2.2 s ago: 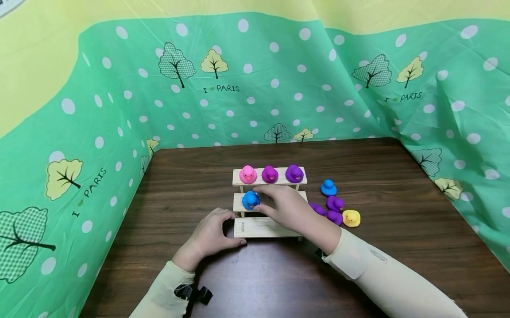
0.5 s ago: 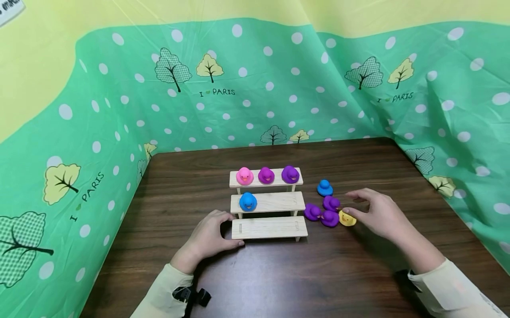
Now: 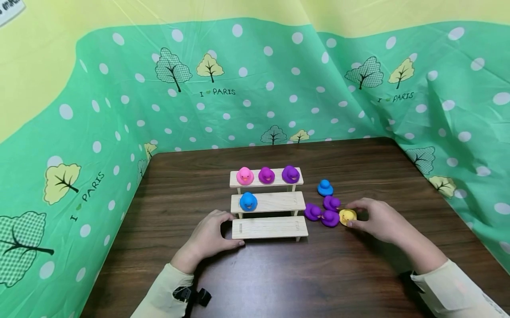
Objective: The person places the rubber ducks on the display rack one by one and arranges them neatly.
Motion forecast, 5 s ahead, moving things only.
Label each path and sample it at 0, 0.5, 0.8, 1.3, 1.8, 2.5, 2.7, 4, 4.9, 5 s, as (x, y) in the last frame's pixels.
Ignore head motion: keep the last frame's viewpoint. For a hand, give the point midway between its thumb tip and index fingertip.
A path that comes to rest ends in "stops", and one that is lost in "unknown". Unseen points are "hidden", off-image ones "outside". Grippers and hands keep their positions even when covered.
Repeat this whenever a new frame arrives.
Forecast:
yellow rubber duck: (347, 216) (347, 217) (348, 217) (348, 215) (348, 215) (347, 207) (348, 206) (309, 204) (283, 203) (280, 203)
right hand: (356, 216) (353, 218) (354, 217) (354, 217) (355, 217) (357, 208) (358, 207) (318, 205) (291, 204) (289, 204)

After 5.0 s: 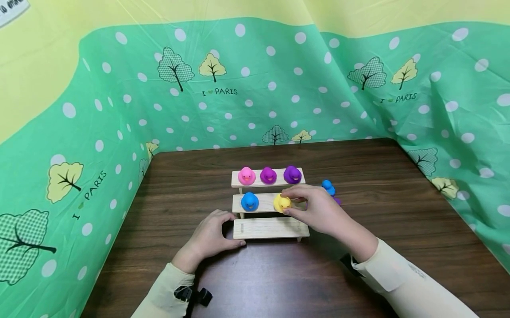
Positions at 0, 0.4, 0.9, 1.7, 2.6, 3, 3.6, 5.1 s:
yellow rubber duck: (282, 203) (274, 202) stops
right hand: (291, 204) (283, 203) (278, 202) (285, 203) (337, 202) (338, 212) (339, 222) (345, 225)

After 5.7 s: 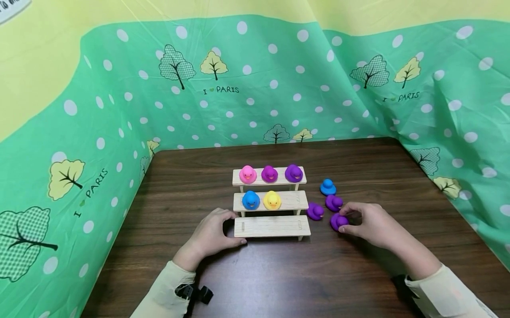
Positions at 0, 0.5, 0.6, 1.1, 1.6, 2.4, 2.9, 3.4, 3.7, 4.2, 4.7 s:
purple rubber duck: (339, 222) (336, 214) (334, 213) (327, 206) (317, 203) (302, 200) (297, 200) stops
right hand: (347, 223) (344, 216) (343, 214) (334, 208) (325, 203) (311, 202) (305, 202) (316, 200) (326, 203) (327, 211) (327, 215)

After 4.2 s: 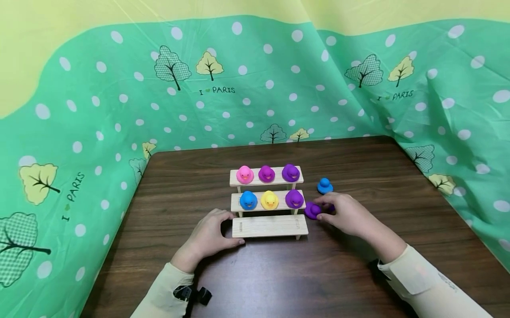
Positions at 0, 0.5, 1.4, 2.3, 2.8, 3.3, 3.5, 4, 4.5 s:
purple rubber duck: (313, 211) (313, 212) (315, 214) (287, 225) (268, 227) (257, 228) (253, 229) (249, 227) (247, 227)
right hand: (324, 209) (324, 213) (323, 216) (296, 228) (276, 231) (263, 232) (260, 233) (253, 230) (252, 229)

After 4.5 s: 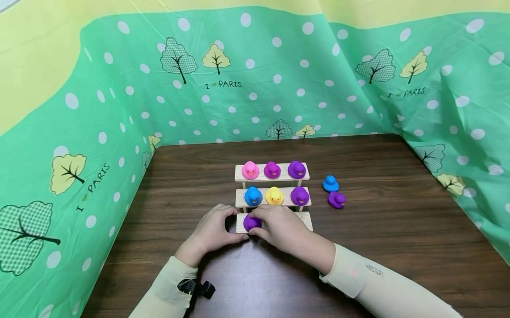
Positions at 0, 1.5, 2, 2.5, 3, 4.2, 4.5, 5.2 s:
purple rubber duck: (337, 200) (337, 200) (339, 200) (339, 200) (339, 200) (332, 205) (327, 211) (312, 221)
right hand: (257, 226) (335, 210) (350, 196) (350, 200) (350, 201) (341, 205) (336, 212) (321, 223)

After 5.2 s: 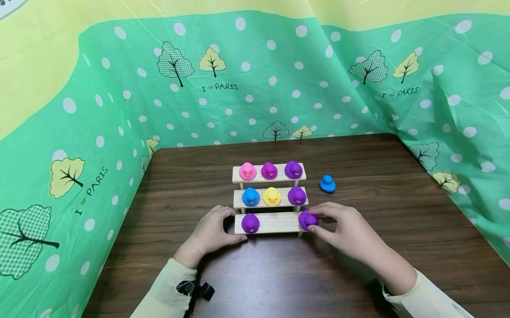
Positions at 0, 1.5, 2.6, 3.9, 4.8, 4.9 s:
purple rubber duck: (308, 220) (276, 223) stops
right hand: (317, 222) (283, 226) (279, 225) (333, 187) (336, 179) (337, 179)

